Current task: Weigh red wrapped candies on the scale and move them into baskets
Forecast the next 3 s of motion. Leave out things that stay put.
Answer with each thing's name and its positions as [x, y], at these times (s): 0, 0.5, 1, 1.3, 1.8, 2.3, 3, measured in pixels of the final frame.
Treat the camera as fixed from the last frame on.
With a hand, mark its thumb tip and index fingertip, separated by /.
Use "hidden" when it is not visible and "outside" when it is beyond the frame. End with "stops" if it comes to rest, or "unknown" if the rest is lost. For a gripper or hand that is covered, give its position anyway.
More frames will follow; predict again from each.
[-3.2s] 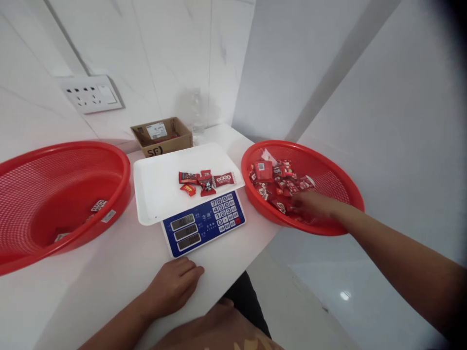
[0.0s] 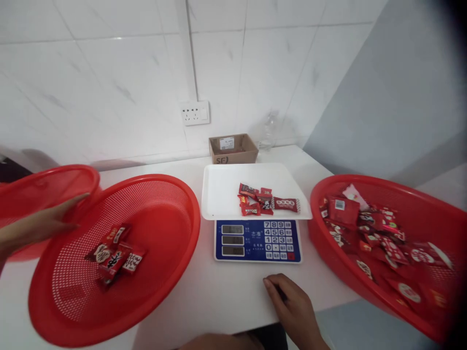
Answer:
red plastic basket: [42, 202] [42, 202] [107, 188] [138, 181] stops
bunch of red and orange candies: [247, 195] [247, 195] [247, 195] [247, 195] [244, 198] [249, 184] hidden

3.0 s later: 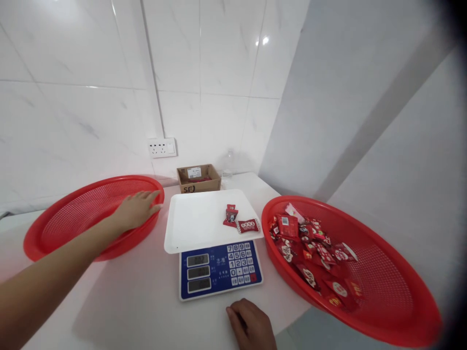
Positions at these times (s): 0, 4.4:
left hand: [164, 203]/[162, 193] [205, 343]/[216, 343]
right hand: [230, 309]/[230, 320] [304, 232]/[297, 231]

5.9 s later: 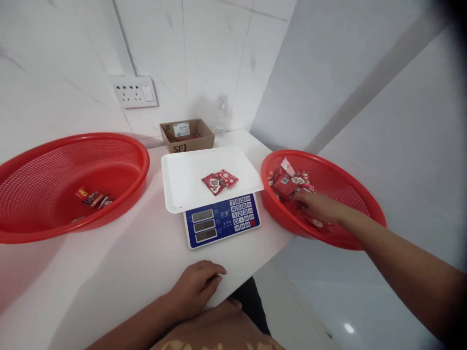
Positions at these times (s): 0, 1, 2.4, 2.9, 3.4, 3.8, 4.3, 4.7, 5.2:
handful of red wrapped candies: hidden [240, 169] [236, 178] stops
red candy packet: hidden hidden hidden hidden hidden [312, 190] [258, 167] [230, 171] [231, 176]

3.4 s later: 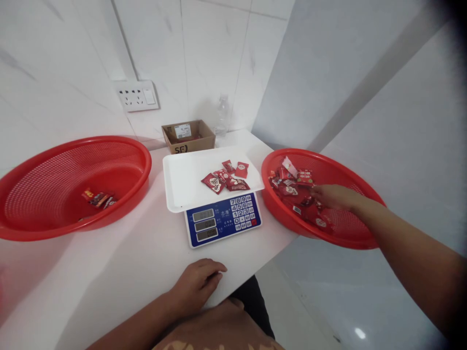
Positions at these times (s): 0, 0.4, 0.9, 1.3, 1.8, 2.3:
red candy packet: hidden [314, 189] [257, 166] [230, 171] [231, 176] [231, 176]
right hand: [313, 193]/[315, 197] [312, 191]/[317, 198] [266, 159]/[261, 167] [222, 174]/[224, 165] [257, 221]/[250, 223] [226, 250]/[227, 257]

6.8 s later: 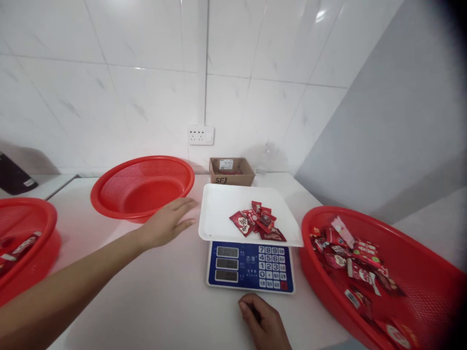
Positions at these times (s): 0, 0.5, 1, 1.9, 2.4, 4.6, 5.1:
pair of red candy packets: [243, 222] [243, 222] [243, 222] [243, 222] [276, 221] hidden hidden
handful of red wrapped candies: [267, 225] [269, 222] [260, 199] [168, 199] stops
left hand: [195, 219]/[198, 204] [283, 239]/[278, 216] [268, 198]/[262, 194] [230, 203]/[228, 194] [286, 225]/[280, 221] unknown
right hand: [241, 301]/[240, 313] [244, 302]/[240, 311] [242, 303]/[240, 312] [243, 304]/[240, 313] [241, 303]/[239, 310] [347, 278]/[345, 261] [331, 286]/[317, 260]

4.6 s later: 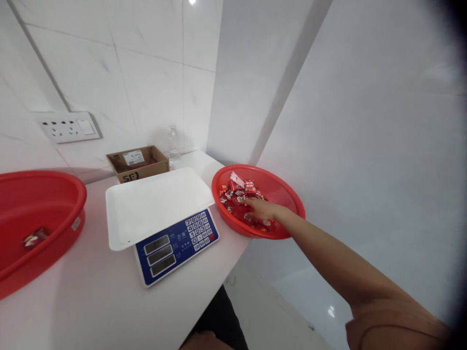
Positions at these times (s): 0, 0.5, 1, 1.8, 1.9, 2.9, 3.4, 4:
bunch of red and white candies: hidden hidden hidden hidden [234, 196] [177, 204] stops
right hand: [241, 211]/[239, 201] [236, 221]/[228, 209] [224, 213]/[218, 190] unknown

